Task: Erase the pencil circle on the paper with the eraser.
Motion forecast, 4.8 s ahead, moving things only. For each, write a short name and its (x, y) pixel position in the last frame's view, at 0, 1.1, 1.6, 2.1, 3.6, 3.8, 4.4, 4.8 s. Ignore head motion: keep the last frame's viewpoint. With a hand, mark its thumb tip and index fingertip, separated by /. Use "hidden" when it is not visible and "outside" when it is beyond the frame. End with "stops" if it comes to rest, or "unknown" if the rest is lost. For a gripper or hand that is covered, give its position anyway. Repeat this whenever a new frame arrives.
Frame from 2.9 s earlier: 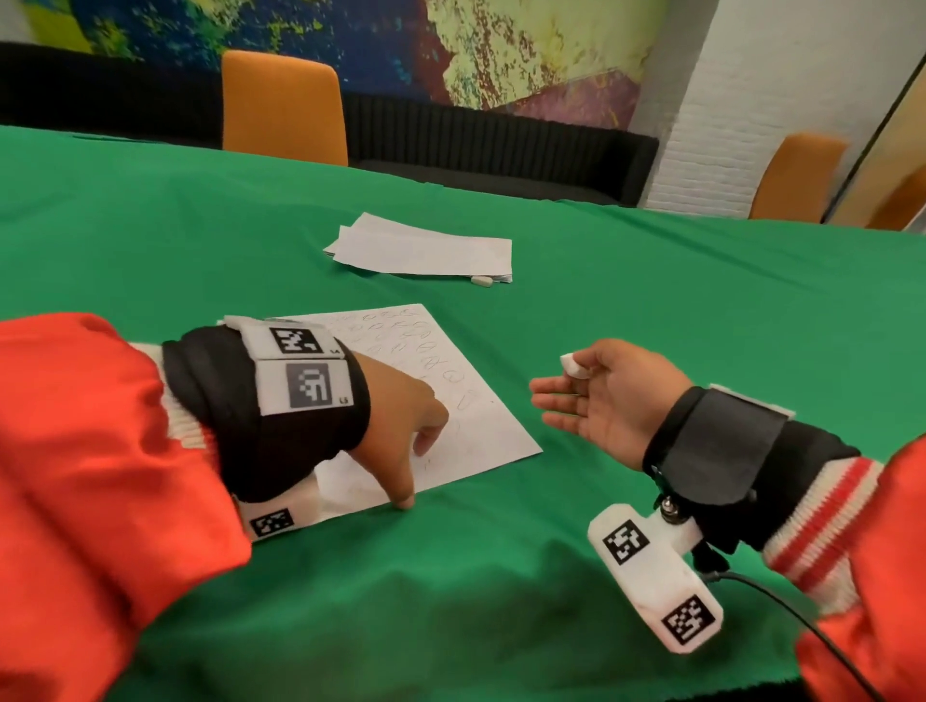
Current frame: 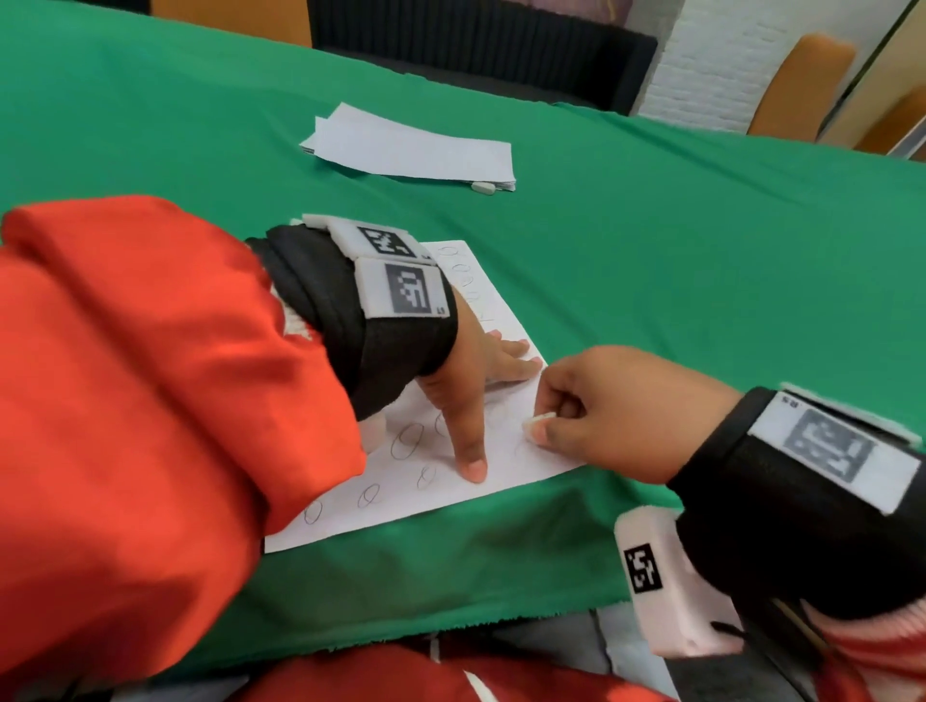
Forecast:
small white eraser: (537, 426) (528, 419) (532, 420) (550, 423) (529, 428) (522, 435) (525, 450) (544, 438)
right hand: (517, 416)/(538, 422) (517, 413)/(540, 425) (519, 415)/(545, 428) (534, 419)/(561, 431) (516, 423)/(544, 434) (515, 427)/(539, 439) (518, 442)/(546, 449) (538, 431)/(562, 441)

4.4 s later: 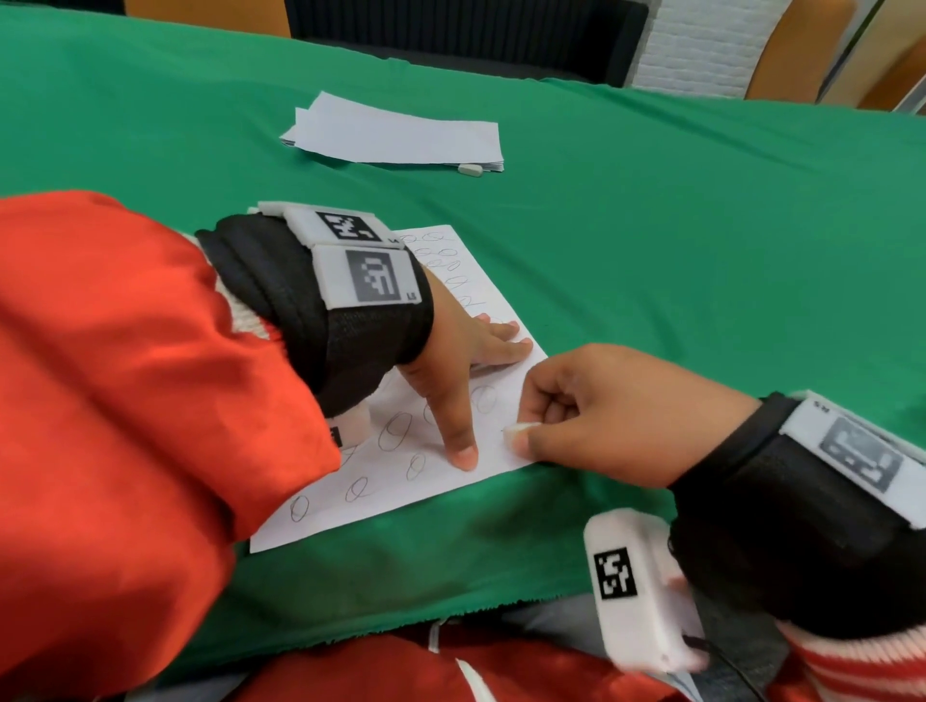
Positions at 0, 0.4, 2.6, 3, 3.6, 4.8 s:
small white eraser: (517, 436) (537, 422) (504, 392) (474, 435) (463, 448) (473, 444)
right hand: (509, 428)/(538, 434) (529, 416)/(555, 424) (497, 383)/(517, 393) (469, 422)/(496, 429) (462, 432)/(483, 440) (475, 434)/(496, 440)

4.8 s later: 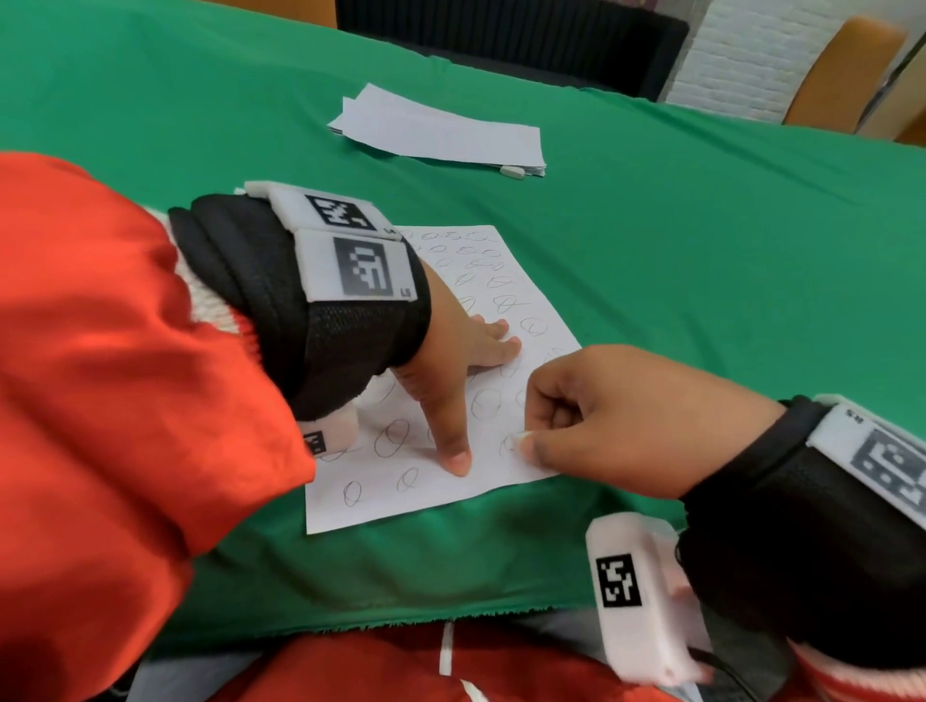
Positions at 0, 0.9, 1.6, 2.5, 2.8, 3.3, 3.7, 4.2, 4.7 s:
small white eraser: (522, 443) (548, 417) (583, 424) (577, 435) (578, 436) (577, 430) (613, 367) (624, 355) (792, 319)
paper sheet with pencil circles: (447, 360) (449, 360) (521, 345) stops
left hand: (463, 470)/(514, 327) (479, 462)/(519, 326) (540, 450)/(575, 325) (545, 452)/(578, 323) (542, 455)/(577, 323) (542, 454)/(578, 328) (545, 453)/(576, 325) (500, 450)/(516, 311) (496, 452)/(507, 314)
right hand: (525, 433)/(546, 440) (544, 405)/(571, 419) (573, 407)/(608, 424) (569, 419)/(600, 431) (571, 421)/(598, 433) (573, 416)/(598, 426) (607, 356)/(620, 379) (620, 342)/(630, 363) (778, 319)/(774, 317)

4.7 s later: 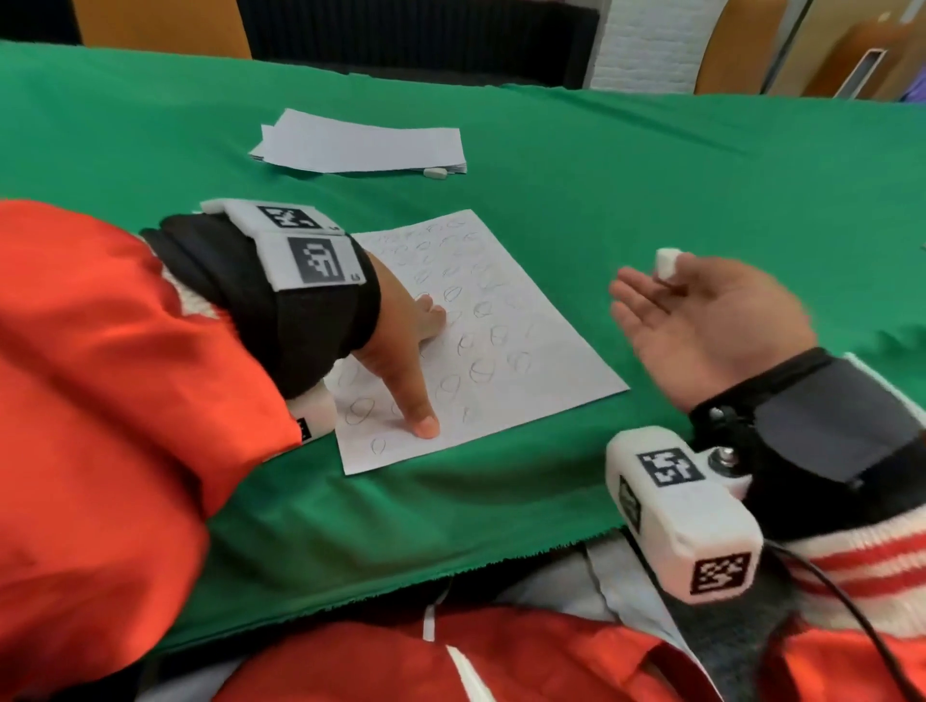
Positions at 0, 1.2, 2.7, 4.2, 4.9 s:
small white eraser: (667, 263) (633, 262) (555, 331) (556, 357) (568, 337)
left hand: (434, 428)/(435, 304) (435, 428)/(437, 301) (505, 396)/(524, 293) stops
right hand: (659, 266)/(650, 264) (629, 261)/(624, 264) (537, 319)/(547, 328) (541, 341)/(546, 352) (553, 328)/(561, 337)

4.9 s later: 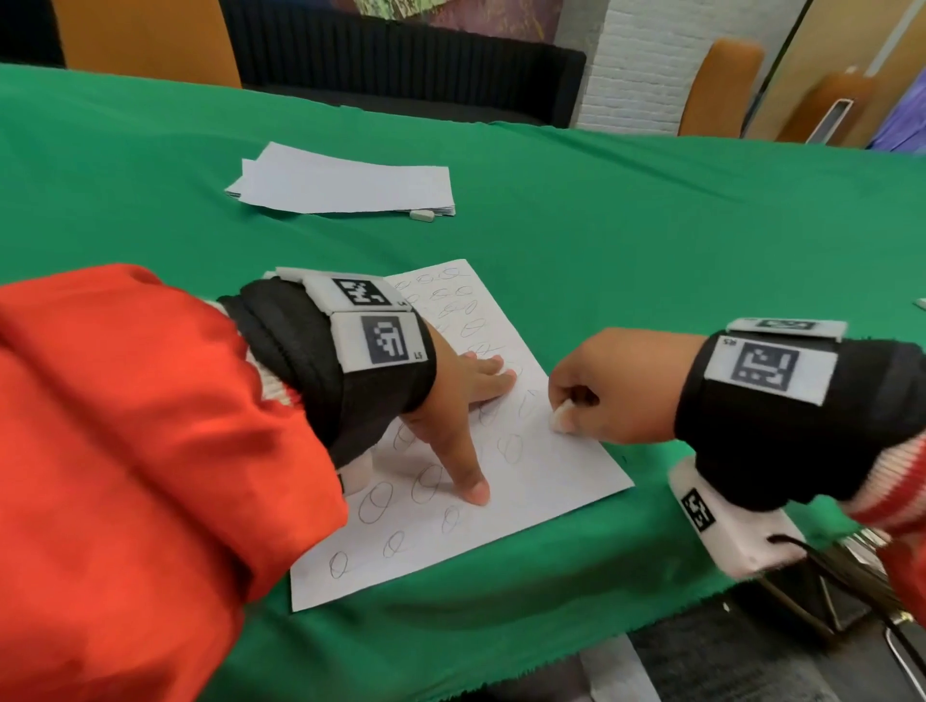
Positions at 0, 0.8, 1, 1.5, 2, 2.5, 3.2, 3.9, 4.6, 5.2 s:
small white eraser: (561, 417) (561, 403) (555, 424) (495, 469) (466, 485) (460, 521) (466, 479) (446, 493) (452, 518) (456, 510)
left hand: (486, 493)/(511, 360) (475, 504)/(511, 360) (484, 490)/(512, 359) (421, 534)/(471, 379) (423, 532)/(475, 382) (424, 535)/(470, 379) (427, 532)/(475, 379) (427, 532)/(478, 391) (425, 533)/(474, 382) (422, 535)/(473, 382)
right hand: (544, 407)/(553, 416) (541, 399)/(563, 406) (538, 414)/(556, 423) (474, 463)/(487, 466) (442, 479)/(449, 483) (445, 503)/(458, 511) (446, 471)/(459, 478) (431, 484)/(445, 490) (436, 513)/(454, 515) (440, 501)/(452, 504)

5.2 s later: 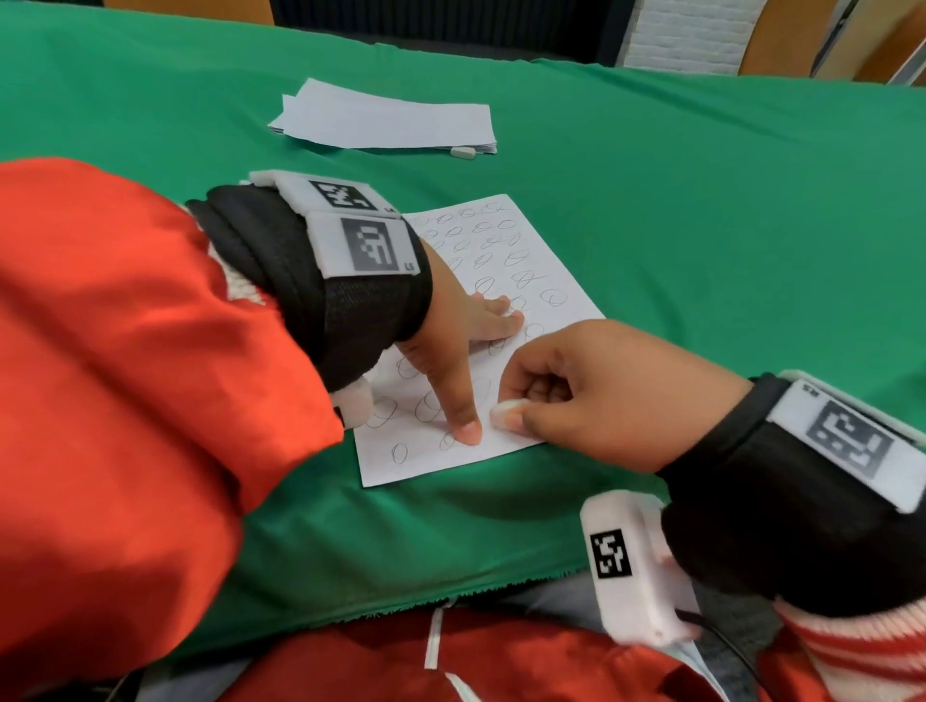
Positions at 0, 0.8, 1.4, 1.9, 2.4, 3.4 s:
small white eraser: (506, 414) (525, 388) (526, 390) (532, 367) (556, 307) (559, 374)
right hand: (492, 404)/(502, 409) (507, 383)/(518, 387) (517, 383)/(533, 391) (526, 357)/(548, 370) (537, 299)/(568, 311) (555, 368)/(575, 376)

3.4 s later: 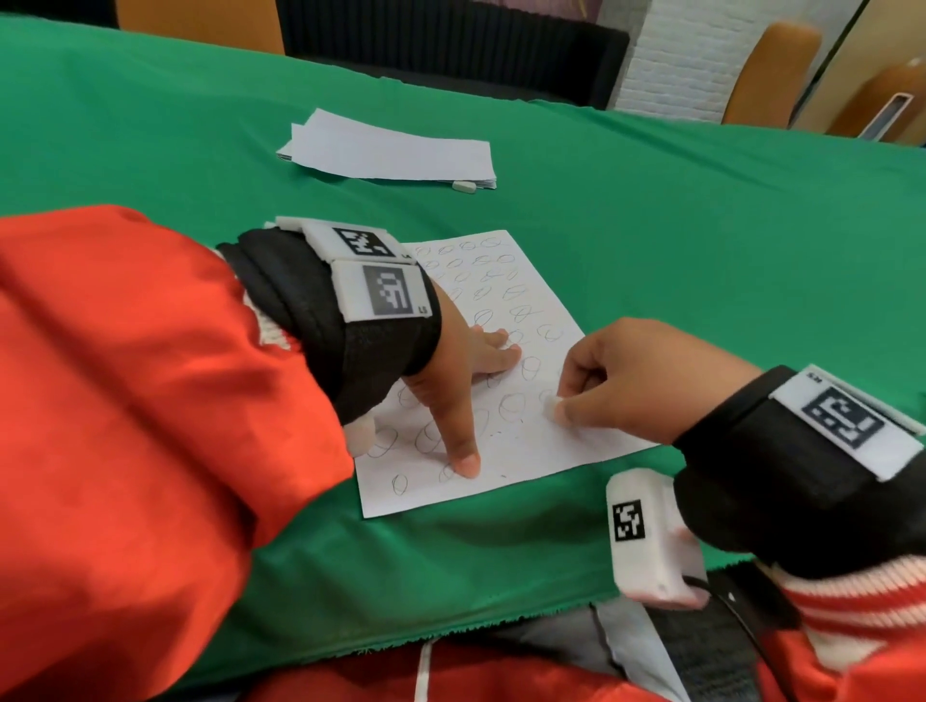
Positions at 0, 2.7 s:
small white eraser: (556, 410) (539, 385)
right hand: (551, 403)/(571, 412) (526, 378)/(560, 370)

